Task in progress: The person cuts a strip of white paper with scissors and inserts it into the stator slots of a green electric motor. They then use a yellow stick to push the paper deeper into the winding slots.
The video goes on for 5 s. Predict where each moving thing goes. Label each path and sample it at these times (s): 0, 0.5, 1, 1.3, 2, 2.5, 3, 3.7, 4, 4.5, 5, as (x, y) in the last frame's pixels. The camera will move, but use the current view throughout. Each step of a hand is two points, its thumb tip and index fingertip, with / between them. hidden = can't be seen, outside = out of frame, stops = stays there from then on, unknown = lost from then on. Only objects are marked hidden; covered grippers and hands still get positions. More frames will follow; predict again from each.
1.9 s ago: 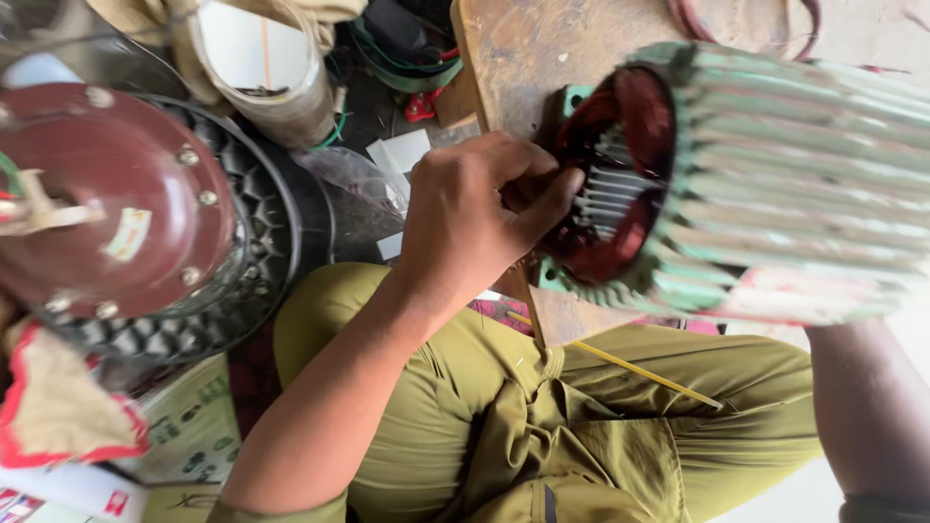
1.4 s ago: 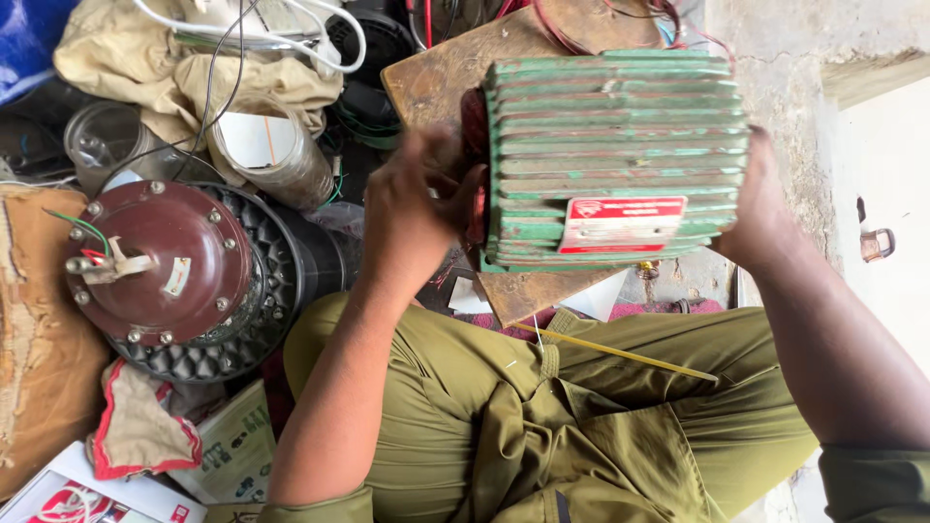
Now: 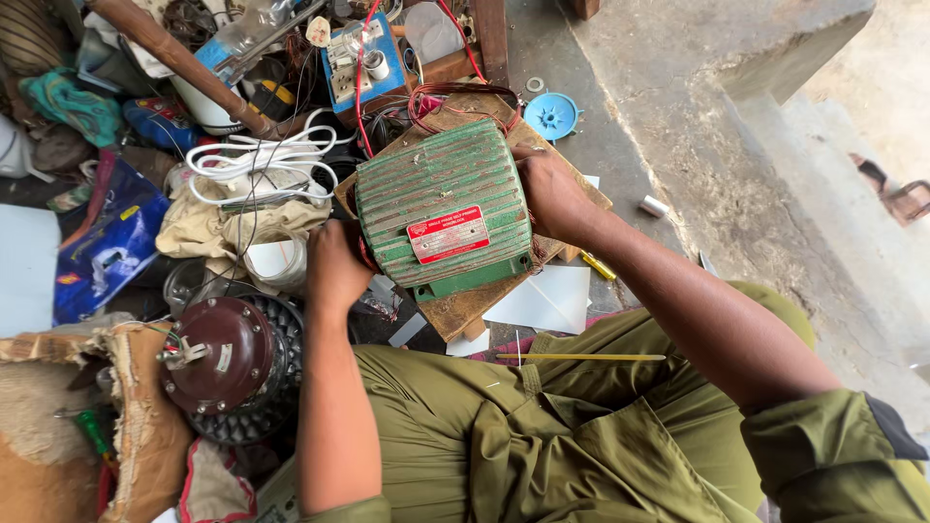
green electric motor housing: (443, 208) (453, 212) (455, 213) (451, 213) (466, 213) (472, 212) (483, 204) (492, 203) (483, 201) (512, 199) (567, 191)
left hand: (381, 238)/(367, 239) (386, 243)/(383, 220) (379, 249)/(374, 244) (380, 247)/(380, 239) (398, 236)/(392, 210) (394, 247)/(392, 244) (409, 233)/(393, 218) (407, 237)/(404, 234) (395, 231)/(400, 227) (423, 229)/(416, 197) (458, 231)/(439, 183)
right hand: (504, 204)/(497, 181) (516, 213)/(515, 197) (517, 217)/(516, 198) (516, 213)/(513, 199) (515, 197)/(499, 169) (528, 215)/(512, 196) (544, 201)/(539, 182) (554, 203)/(552, 186) (546, 195)/(545, 186) (559, 205)/(544, 182) (618, 170)/(609, 144)

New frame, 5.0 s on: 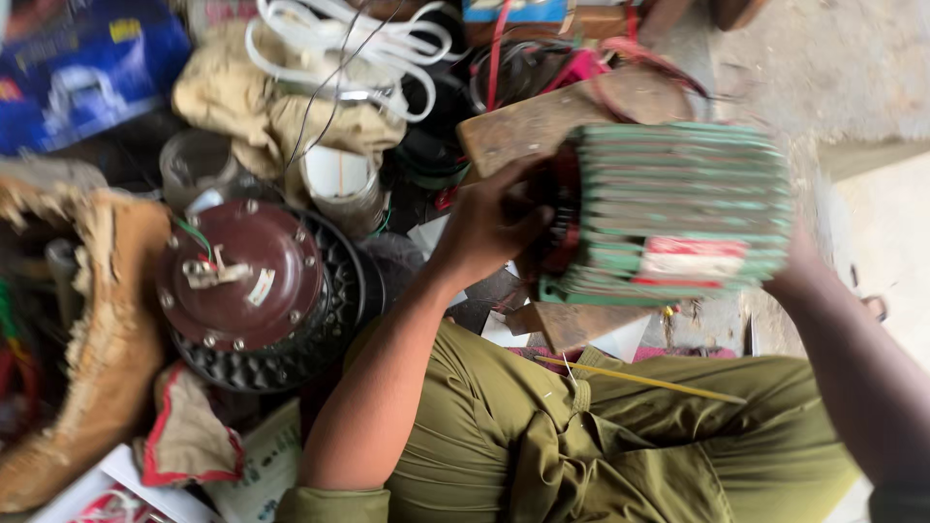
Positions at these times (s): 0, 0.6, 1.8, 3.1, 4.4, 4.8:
green electric motor housing: (668, 214) (746, 246) (754, 219) (597, 177) (557, 226) (584, 208)
thin yellow stick: (642, 381) (642, 381) (642, 381) (642, 381) (693, 426) (658, 380)
left hand: (547, 216)/(545, 153) (604, 246)/(621, 165) (675, 215)/(624, 144) (558, 279)/(507, 236) (545, 253)/(535, 227) (568, 219)/(556, 168)
right hand: (713, 208)/(711, 177) (771, 231)/(764, 182) (833, 207)/(811, 182) (693, 96)/(656, 127) (640, 347)/(629, 337) (602, 289)/(599, 280)

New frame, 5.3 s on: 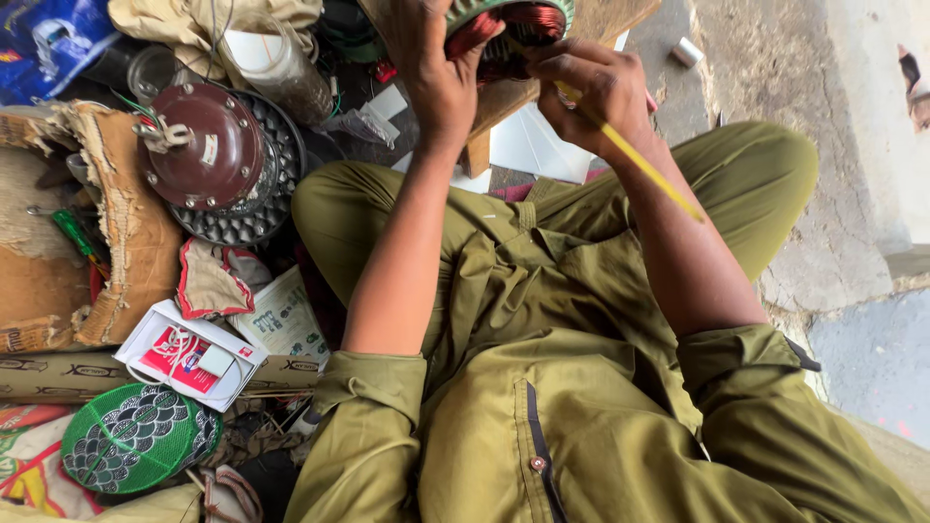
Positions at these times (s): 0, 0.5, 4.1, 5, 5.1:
green electric motor housing: (501, 22) (477, 26) (454, 47) (466, 47) (469, 41)
thin yellow stick: (622, 145) (558, 171) hidden (555, 167) (572, 165)
left hand: (499, 23)/outside (468, 98)/(452, 71) (494, 55)/(399, 34) (495, 56)/(407, 32) (489, 60)/(407, 34)
right hand: (546, 77)/(536, 71) (509, 100)/(502, 69) unknown

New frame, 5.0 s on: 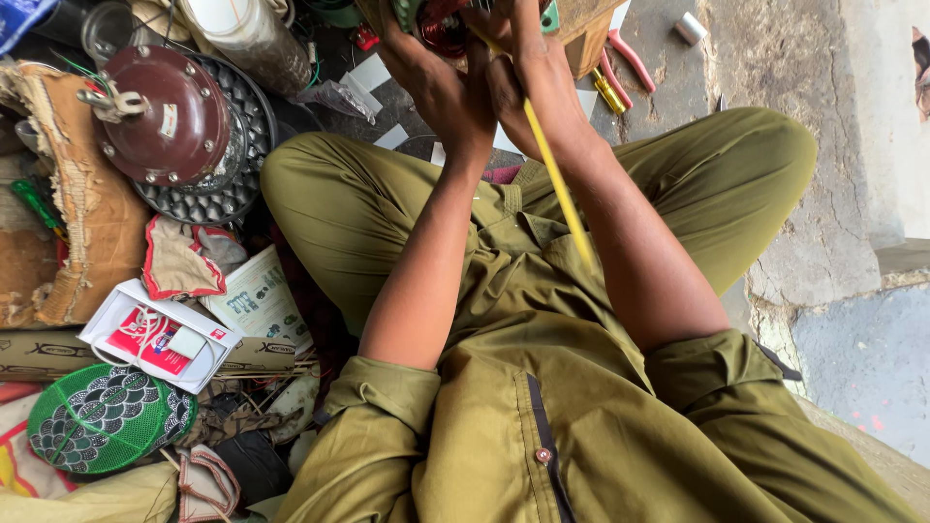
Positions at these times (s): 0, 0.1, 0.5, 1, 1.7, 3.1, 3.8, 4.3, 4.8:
green electric motor housing: (453, 15) (456, 8) outside (455, 16) (460, 2) outside (461, 17) (461, 18) (467, 8)
thin yellow stick: (545, 150) (563, 148) (557, 164) (537, 155) (555, 164) (547, 167) (526, 139) (542, 147) (553, 149)
left hand: (484, 26)/outside (479, 30)/outside (470, 35)/(382, 4) (485, 33)/(386, 1) (467, 39)/(385, 5) (470, 39)/(397, 1) (472, 37)/(401, 0) (477, 35)/(407, 3) (478, 35)/outside
right hand: (496, 55)/outside (508, 62)/outside (501, 42)/(496, 12) (492, 51)/outside (497, 45)/(494, 5) (508, 65)/(519, 10) (479, 21)/(472, 1) (488, 20)/outside (496, 19)/outside

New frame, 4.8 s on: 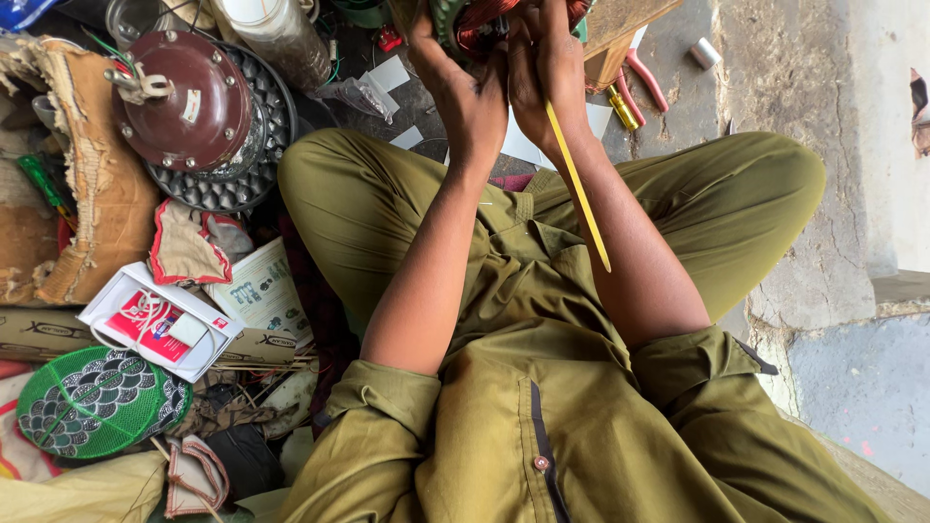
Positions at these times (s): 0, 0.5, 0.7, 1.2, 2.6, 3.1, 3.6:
green electric motor housing: (491, 17) (489, 24) (489, 27) (507, 10) (475, 36) hidden hidden
thin yellow stick: (567, 160) (528, 152) (543, 147) (569, 160) (576, 141) (561, 167) (546, 190)
left hand: (500, 45)/(436, 5) (511, 43)/(432, 8) (515, 42)/(434, 12) (517, 33)/(438, 6) (499, 31)/(429, 15) unknown
right hand: (520, 30)/outside (518, 55)/(529, 9) (522, 49)/(524, 12) (525, 59)/outside (515, 26)/(512, 12) unknown

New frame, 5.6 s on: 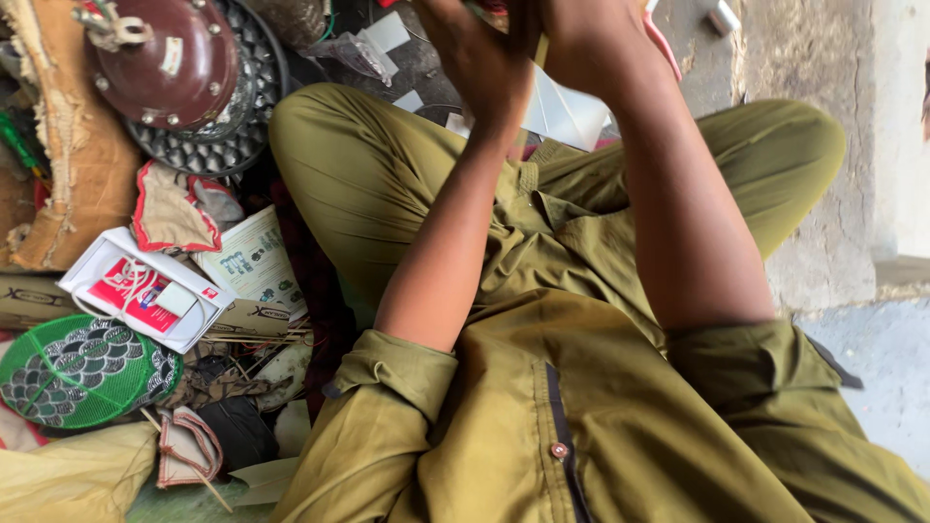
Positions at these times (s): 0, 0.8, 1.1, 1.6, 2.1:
green electric motor housing: (490, 7) outside outside outside outside
thin yellow stick: (542, 51) (678, 85) (690, 110) (663, 114) (616, 132)
right hand: (548, 29)/(529, 31) outside (574, 3)/outside (564, 10)/outside outside

